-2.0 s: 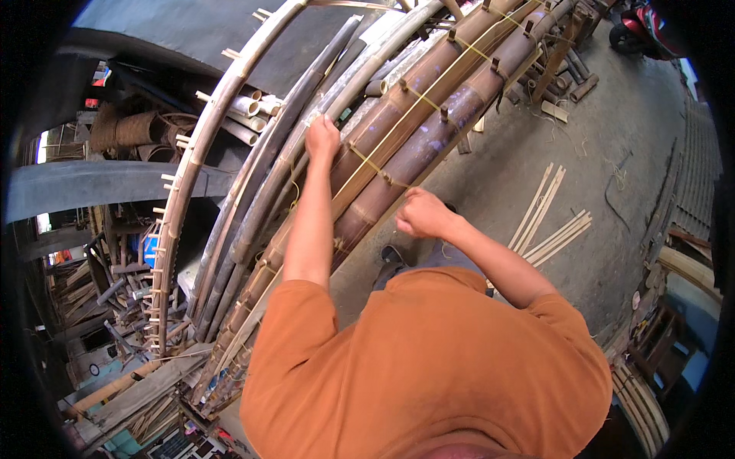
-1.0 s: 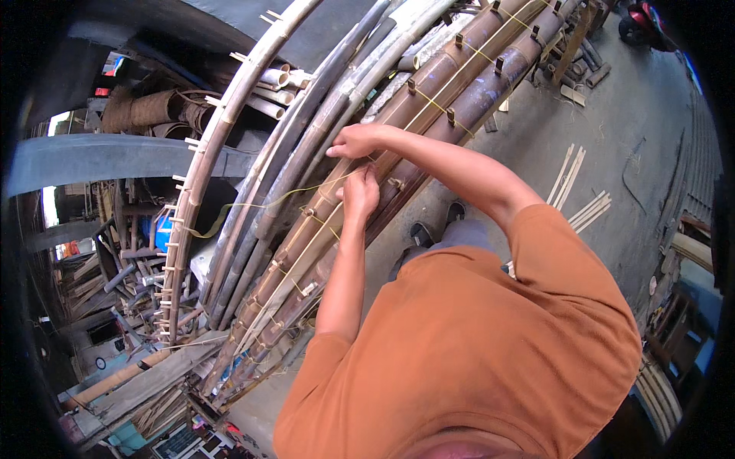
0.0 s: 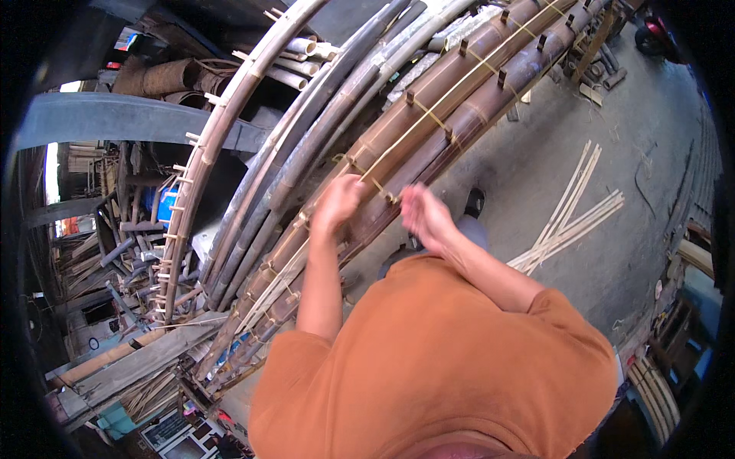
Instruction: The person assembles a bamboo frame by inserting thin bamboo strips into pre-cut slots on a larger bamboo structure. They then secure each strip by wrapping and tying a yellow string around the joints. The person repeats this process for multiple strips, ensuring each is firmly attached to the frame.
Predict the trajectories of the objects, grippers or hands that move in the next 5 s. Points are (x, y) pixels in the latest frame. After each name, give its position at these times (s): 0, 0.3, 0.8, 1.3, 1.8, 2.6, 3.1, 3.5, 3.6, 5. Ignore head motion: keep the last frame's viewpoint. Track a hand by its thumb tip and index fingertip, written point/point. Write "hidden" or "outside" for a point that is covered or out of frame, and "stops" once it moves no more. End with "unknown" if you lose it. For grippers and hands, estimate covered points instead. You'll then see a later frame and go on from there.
yellow string: (374, 184) (283, 224) (374, 186) (414, 130) (414, 130) (414, 130) (414, 130) (414, 130) (414, 130) hidden
yellow string: (305, 220) (305, 220) (305, 220) (305, 220) (252, 286) (318, 242) (322, 230) stops
yellow string: (276, 273) (276, 273) (276, 273) (276, 273) (276, 273) (276, 273) (331, 239) (270, 262) (264, 277) (258, 304)
yellow string: hidden hidden hidden hidden hidden hidden (238, 331) (238, 331) (238, 331) (259, 323)
left hand: (354, 178)/(351, 175) (364, 175)/(362, 170) (355, 165)/(361, 163) (297, 162)/(293, 156) (317, 231)/(315, 221) (291, 181)/(294, 180) (297, 275)/(292, 264) (288, 267)/(288, 259) (287, 267)/(292, 260) (277, 300)/(272, 291)
right hand: (416, 189)/(405, 193) (297, 184)/(313, 179) (387, 240)/(406, 243) (364, 279)/(361, 268) (261, 247)/(284, 230) (346, 290)/(362, 288) (318, 291)/(313, 293) (237, 283)/(262, 272) (251, 260)/(268, 253) (272, 316)/(271, 316)

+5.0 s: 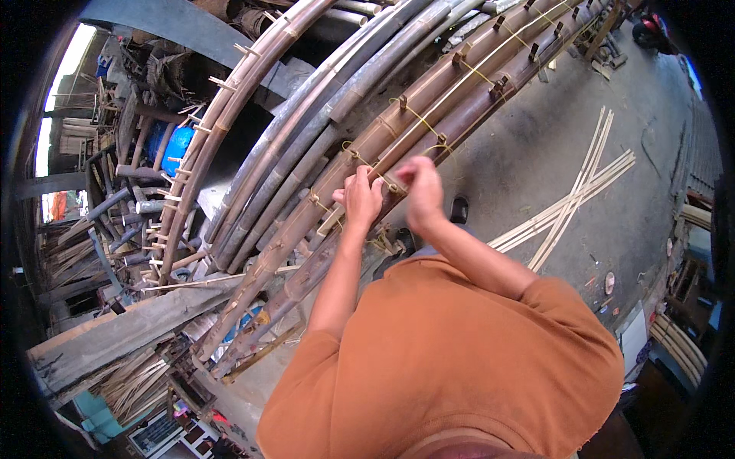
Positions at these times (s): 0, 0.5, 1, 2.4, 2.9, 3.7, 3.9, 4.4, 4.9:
yellow string: (384, 180) (328, 169) (374, 174) (330, 223) (356, 235) (526, 129) hidden hidden hidden
left hand: (378, 182)/(368, 173) (364, 176)/(364, 174) (329, 125)/(331, 126) (294, 160)/(303, 158) (302, 156)/(297, 160) (549, 108)/(540, 97) (588, 119)/(582, 110) (584, 191)/(583, 190) (579, 205)/(577, 206)
right hand: (403, 171)/(397, 176) (346, 177)/(365, 188) (416, 224)/(420, 221) (347, 263)/(364, 260) (505, 157)/(498, 175) (534, 157)/(533, 162) (546, 184)/(542, 186) (568, 216)/(564, 220) (559, 218)/(561, 224)

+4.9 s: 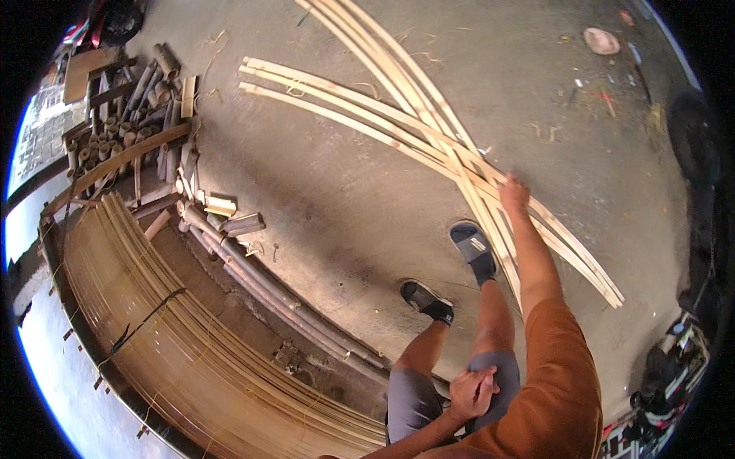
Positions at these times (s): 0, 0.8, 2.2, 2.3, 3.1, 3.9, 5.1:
thin bamboo strip: (477, 163) (304, 164) (182, 422) (174, 419) (142, 378) (122, 380) (97, 346)
yellow string: hidden hidden (72, 347) (72, 347) (64, 291) (63, 288) (58, 295)
left hand: (489, 376)/(492, 367) (472, 377)/(474, 361) (162, 451)/(165, 453) (145, 440)/(149, 442) (70, 299)/(72, 299) (65, 290)/(70, 289) (56, 250)/(59, 256)
right hand: (500, 186)/(510, 179) (257, 323)/(245, 273) (111, 358)/(122, 355) (103, 348)/(113, 344) (62, 254)/(69, 254) (72, 311)/(74, 299) (29, 258)/(32, 259)

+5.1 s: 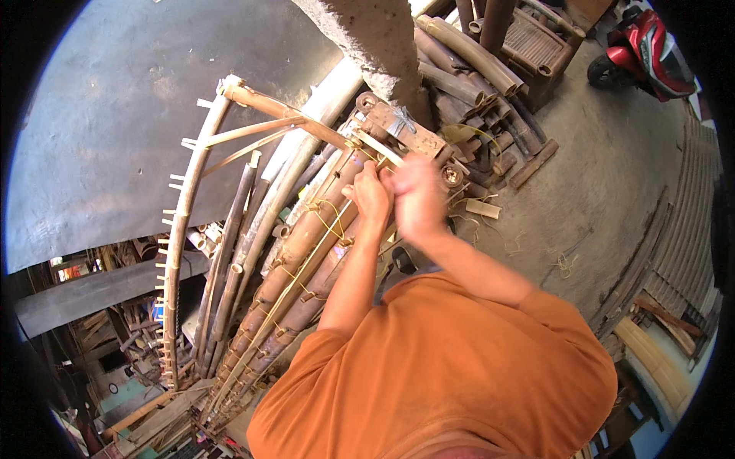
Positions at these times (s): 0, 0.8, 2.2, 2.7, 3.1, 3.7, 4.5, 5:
thin bamboo strip: (294, 289) (278, 319) stops
yellow string: (388, 164) (389, 170) (373, 169) stops
yellow string: (294, 279) (294, 279) (311, 286) (298, 281) (288, 289) (288, 289) (299, 279) (286, 313)
left hand: (388, 171)/(376, 167) (331, 124)/(341, 122) (296, 271)/(301, 268) (259, 237)/(262, 234) (282, 305)/(275, 299) (266, 309)/(272, 305) (290, 280)/(287, 272) (306, 275)/(301, 274)
right hand: (402, 179)/(395, 176) (412, 223)/(431, 226) (325, 329)/(339, 322) (325, 324)/(325, 318) (251, 337)/(250, 333) (291, 355)/(306, 352) (332, 291)/(340, 286) (231, 265)/(245, 280)

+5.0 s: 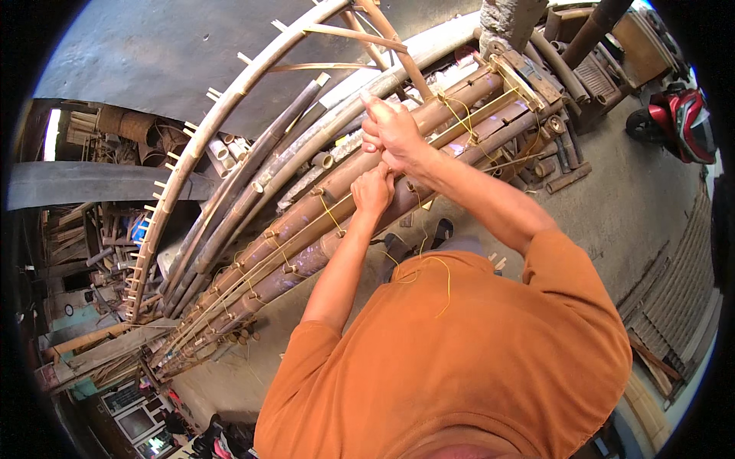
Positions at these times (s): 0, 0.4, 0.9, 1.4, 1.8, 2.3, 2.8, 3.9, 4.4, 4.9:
yellow string: (404, 178) (399, 174) (399, 171) (393, 171) (392, 166) (407, 179) (390, 168) (393, 158) stops
yellow string: (279, 249) (279, 249) (279, 249) (279, 249) (279, 249) (279, 249) (279, 249) (288, 267) (286, 254) (270, 261)
left hand: (391, 175)/(385, 173) (395, 174)/(388, 174) (396, 175)/(392, 174) (393, 179)/(391, 181) (393, 174)/(390, 174) (393, 176)/(390, 178) (332, 200)/(334, 194) (284, 247)/(289, 244) (266, 198)/(273, 194) (248, 209)/(249, 203)
right hand: (365, 94)/(374, 117) (405, 231)/(424, 233) (397, 141)/(392, 130) (337, 97)/(355, 109) (313, 125)/(344, 123) (349, 131)/(355, 125) (303, 103)/(307, 105) (291, 300)/(309, 302) (294, 305)/(300, 303) (262, 320)/(265, 317)

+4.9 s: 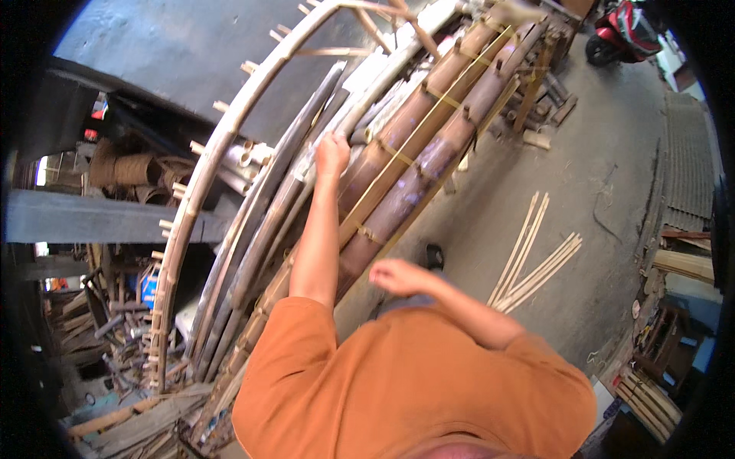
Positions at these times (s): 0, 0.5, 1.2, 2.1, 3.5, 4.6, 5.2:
yellow string: (358, 228) (328, 215) (348, 221) (326, 244) stops
yellow string: (305, 266) (305, 266) (305, 266) (281, 282) (315, 261) stops
yellow string: hidden (241, 359) (241, 359) (241, 359) (245, 328) (273, 315) (273, 315)
yellow string: hidden hidden hidden (247, 353) (247, 353) (251, 360) (217, 369)
left hand: (338, 133)/(334, 133) (354, 215)/(353, 213) (314, 175)/(313, 178) (308, 264)/(313, 263) (281, 304)/(284, 297) (252, 349)/(254, 343) (252, 343)/(257, 338)
right hand: (373, 280)/(373, 279) (298, 195)/(320, 192) (382, 276)/(388, 272) (250, 261)/(273, 269) (241, 293)/(260, 277) (275, 366)/(271, 364) (210, 358)/(225, 360)

